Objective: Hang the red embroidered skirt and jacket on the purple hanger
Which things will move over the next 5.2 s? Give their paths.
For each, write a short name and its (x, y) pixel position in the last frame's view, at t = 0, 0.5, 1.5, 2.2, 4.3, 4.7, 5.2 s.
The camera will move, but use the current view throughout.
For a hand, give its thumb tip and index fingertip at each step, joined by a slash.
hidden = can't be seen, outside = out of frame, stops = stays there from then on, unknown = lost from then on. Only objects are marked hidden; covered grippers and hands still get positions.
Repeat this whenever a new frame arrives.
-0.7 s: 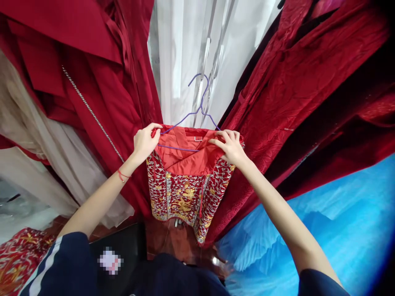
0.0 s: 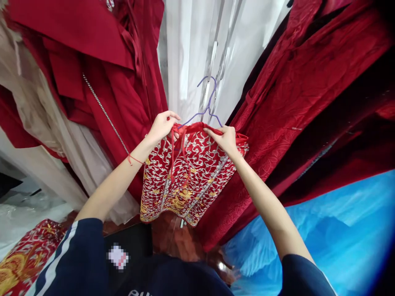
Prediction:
red embroidered skirt: (190, 173) (196, 173) (197, 169) (196, 163) (205, 166) (201, 156) (201, 154)
left hand: (175, 120)/(180, 118) (187, 136)/(180, 130) (184, 136)/(176, 136) (178, 137)/(172, 122) (176, 171)/(175, 175) (172, 149)/(173, 147) (177, 141)/(177, 143)
right hand: (205, 128)/(218, 140) (207, 130)/(211, 138) (170, 164)/(173, 169) (170, 165)/(171, 171) unknown

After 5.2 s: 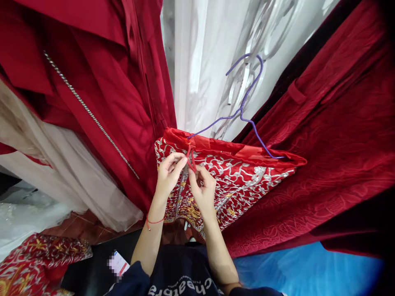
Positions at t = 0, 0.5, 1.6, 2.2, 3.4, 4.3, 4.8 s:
red embroidered skirt: (222, 179) (228, 176) (204, 189) (213, 179) (235, 177) (223, 179) (212, 177)
left hand: (188, 158)/(187, 159) (189, 160)/(188, 159) (186, 175)/(183, 171) (188, 174)/(189, 173) (192, 170)/(194, 180) (176, 168)/(175, 166) (183, 180)/(185, 185)
right hand: (189, 171)/(186, 171) (195, 176)/(191, 176) (196, 170)/(192, 149) (200, 179)/(197, 176) (193, 171)/(191, 175) (191, 178)/(193, 181) (186, 186)/(190, 167)

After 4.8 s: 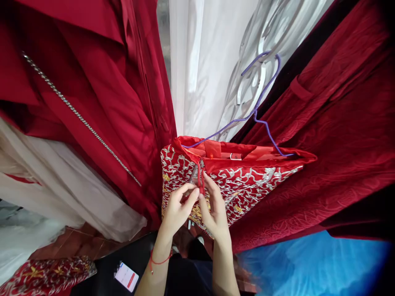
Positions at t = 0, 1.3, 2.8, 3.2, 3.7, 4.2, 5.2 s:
red embroidered skirt: (227, 183) (231, 173) (246, 172) (228, 174) (225, 174) (226, 173) (233, 175)
left hand: (197, 188)/(198, 192) (174, 163)/(178, 164) (209, 176)/(207, 181) (188, 156)/(187, 159) (176, 154)/(177, 159) (172, 157)/(170, 156) (170, 155)/(169, 154)
right hand: (200, 194)/(203, 174) (214, 184)/(206, 181) (213, 171)/(207, 168) (229, 157)/(227, 155) (229, 159)/(227, 162) (232, 160)/(230, 162) (244, 166)/(243, 162)

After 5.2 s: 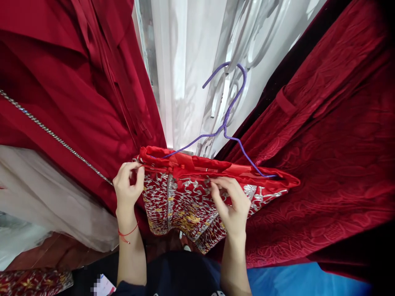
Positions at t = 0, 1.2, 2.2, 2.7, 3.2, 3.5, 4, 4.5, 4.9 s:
red embroidered skirt: (204, 196) (206, 202) (201, 203) (201, 200) (200, 200) (201, 198) (200, 200) (195, 201) (191, 201)
left hand: (141, 168)/(140, 167) (137, 148)/(139, 155) (143, 163)/(138, 162) (132, 156)/(136, 156) (140, 163)/(141, 159) (136, 158)/(137, 167) (142, 148)/(143, 154) (136, 143)/(134, 160) (145, 150)/(147, 150)
right hand: (216, 185)/(214, 182) (287, 164)/(288, 166) (308, 184)/(270, 176) (297, 186)/(289, 196) (301, 188)/(284, 184) (293, 199)/(279, 203) (295, 176)/(288, 179) (316, 177)/(295, 181) (250, 183)/(259, 171)

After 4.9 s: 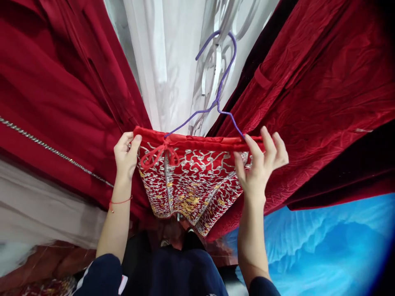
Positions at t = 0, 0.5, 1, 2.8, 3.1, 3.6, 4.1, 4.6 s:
red embroidered skirt: (193, 177) (205, 183) (85, 253) stops
left hand: (140, 136)/(140, 137) (142, 153)/(135, 142) outside/(108, 295) outside outside outside outside outside
right hand: (242, 151)/(248, 141) (234, 141)/(235, 141) unknown

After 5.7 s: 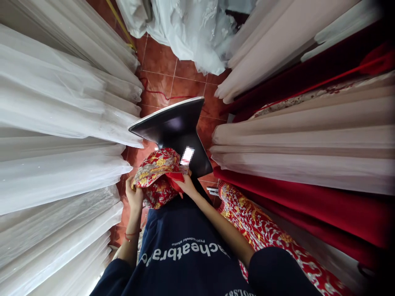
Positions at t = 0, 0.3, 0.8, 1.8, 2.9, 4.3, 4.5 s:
red and gold embroidered jacket: (159, 175) (163, 173) (167, 182) outside hidden hidden hidden
left hand: (140, 183)/(137, 176) (141, 180)/(138, 175) (134, 189)/(141, 186) (179, 248)/(186, 241) unknown
right hand: (172, 178)/(170, 179) (190, 179)/(190, 177) unknown

